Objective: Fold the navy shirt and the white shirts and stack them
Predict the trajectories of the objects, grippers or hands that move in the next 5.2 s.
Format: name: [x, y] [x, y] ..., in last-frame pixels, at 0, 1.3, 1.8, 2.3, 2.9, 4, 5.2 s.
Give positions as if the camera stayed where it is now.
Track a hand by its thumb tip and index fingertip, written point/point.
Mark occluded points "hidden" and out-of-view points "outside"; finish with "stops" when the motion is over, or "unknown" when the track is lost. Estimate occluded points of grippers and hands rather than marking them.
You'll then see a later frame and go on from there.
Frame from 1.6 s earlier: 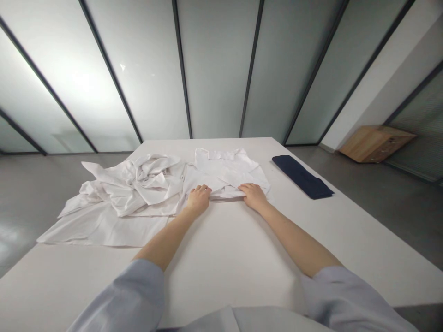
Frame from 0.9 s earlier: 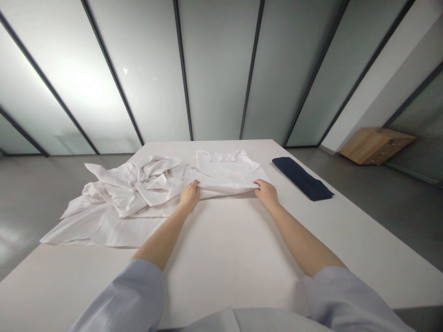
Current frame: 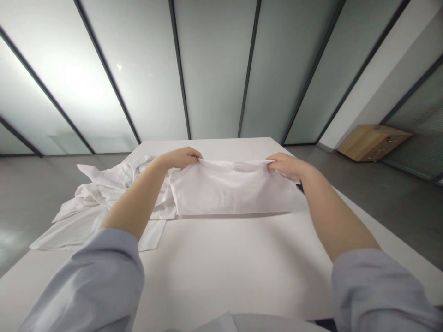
white shirt: [234, 187] [232, 187] [231, 188] [226, 186] [228, 201] [227, 204] [220, 202]
left hand: [196, 160]/[201, 162] [214, 194]/[210, 185] [215, 194]/[209, 185] [218, 192]/[209, 193] [222, 200]/[223, 192] [208, 188]/[207, 184] [203, 187]/[205, 184]
right hand: [268, 168]/[263, 171] [240, 192]/[243, 184] [227, 204]/[224, 192] [230, 194]/[231, 190] [240, 192]/[239, 187] [246, 184]/[246, 185] [244, 185]/[239, 182]

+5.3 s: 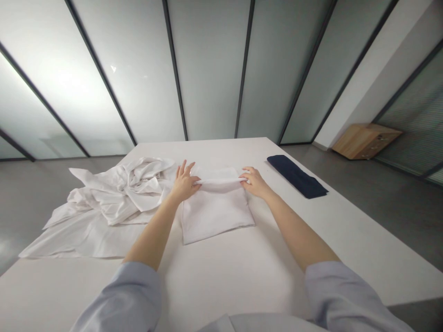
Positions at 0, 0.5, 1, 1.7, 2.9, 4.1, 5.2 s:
white shirt: [217, 201] [219, 193] [215, 170] [215, 180] [219, 184] [218, 192] [216, 195]
left hand: [199, 185]/[200, 183] [202, 169]/[199, 170] [199, 187]/[203, 182] [196, 196]/[201, 188] [195, 196]/[201, 191] [195, 194]/[199, 185] [187, 186]/[184, 186]
right hand: [242, 183]/[238, 181] [244, 162]/[242, 164] [242, 185]/[235, 181] [239, 195]/[232, 186] [241, 191]/[237, 189] [244, 187]/[238, 183] [245, 188]/[238, 185]

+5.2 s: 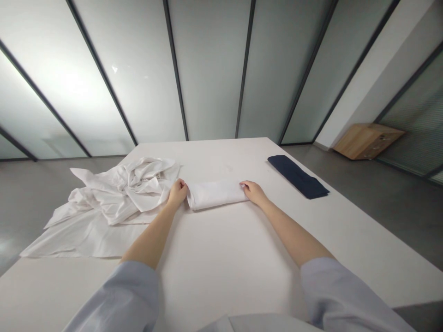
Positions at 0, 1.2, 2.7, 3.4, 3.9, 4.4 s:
white shirt: [216, 195] [223, 187] [226, 191] [228, 190] [275, 173] [293, 171]
left hand: [187, 186]/[184, 186] [200, 194]/[198, 193] [199, 195]/[193, 183] [201, 197]/[195, 185] stops
right hand: [245, 187]/[238, 185] [249, 187]/[244, 184] [241, 188]/[240, 184] [233, 190]/[235, 186] [280, 173]/[284, 169] [299, 171]/[307, 167]

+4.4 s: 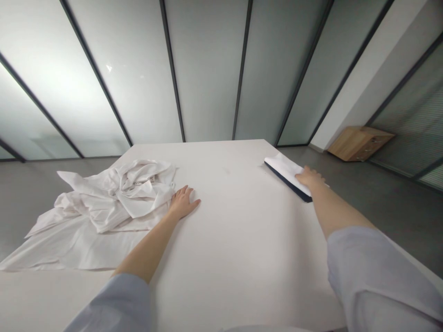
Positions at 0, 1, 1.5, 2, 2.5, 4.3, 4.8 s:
white shirt: [291, 173] [296, 175] [300, 176] stops
white shirt: [122, 193] [122, 193] [122, 193] [122, 193] [122, 193] [153, 186] [203, 205]
left hand: [198, 201]/[192, 189] [198, 200]/[193, 191] [198, 200]/[195, 192] [198, 201]/[195, 192] [196, 203]/[194, 193] [198, 160]/[201, 164] [217, 206]/[216, 202]
right hand: [297, 174]/[305, 170] [288, 176]/[290, 173] [267, 178]/[269, 168] [226, 198]/[226, 192] [227, 198]/[227, 191] [230, 193]/[228, 188] [232, 191]/[230, 185]

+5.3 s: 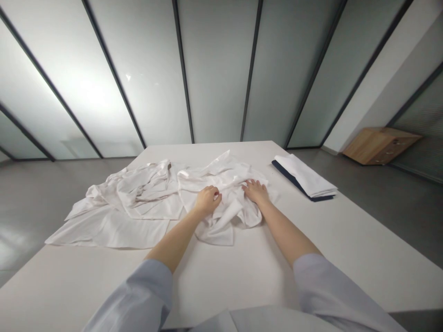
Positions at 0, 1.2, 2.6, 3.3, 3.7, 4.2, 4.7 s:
white shirt: [223, 195] [226, 185] [227, 176] [226, 183] [229, 183] stops
left hand: [220, 196]/[219, 196] [195, 183]/[195, 181] [202, 194]/[206, 192] [204, 188]/[206, 187] [214, 201]/[213, 193] [208, 197]/[202, 189] [208, 197]/[203, 189]
right hand: [244, 186]/[246, 182] [247, 189]/[247, 188] [246, 192]/[244, 188] [251, 189]/[251, 189] [250, 197]/[250, 190] [252, 196]/[254, 189] [253, 197]/[254, 189]

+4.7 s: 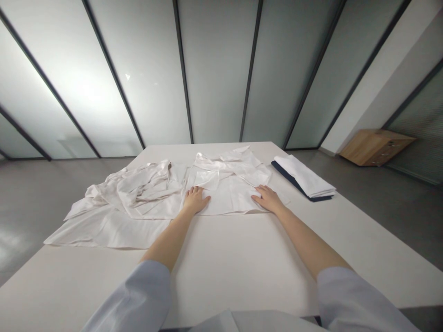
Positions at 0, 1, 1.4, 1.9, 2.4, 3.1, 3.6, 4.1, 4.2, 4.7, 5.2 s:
white shirt: [230, 183] [230, 183] [229, 183] [230, 188] [231, 191] [233, 191] [229, 193] [232, 193] [233, 193] [228, 197] [226, 210]
right hand: [253, 197]/[254, 189] [253, 196]/[254, 189] [253, 196]/[254, 189] [257, 192]/[264, 181] [262, 190]/[261, 193] [212, 193]/[206, 190] [225, 194]/[225, 196] unknown

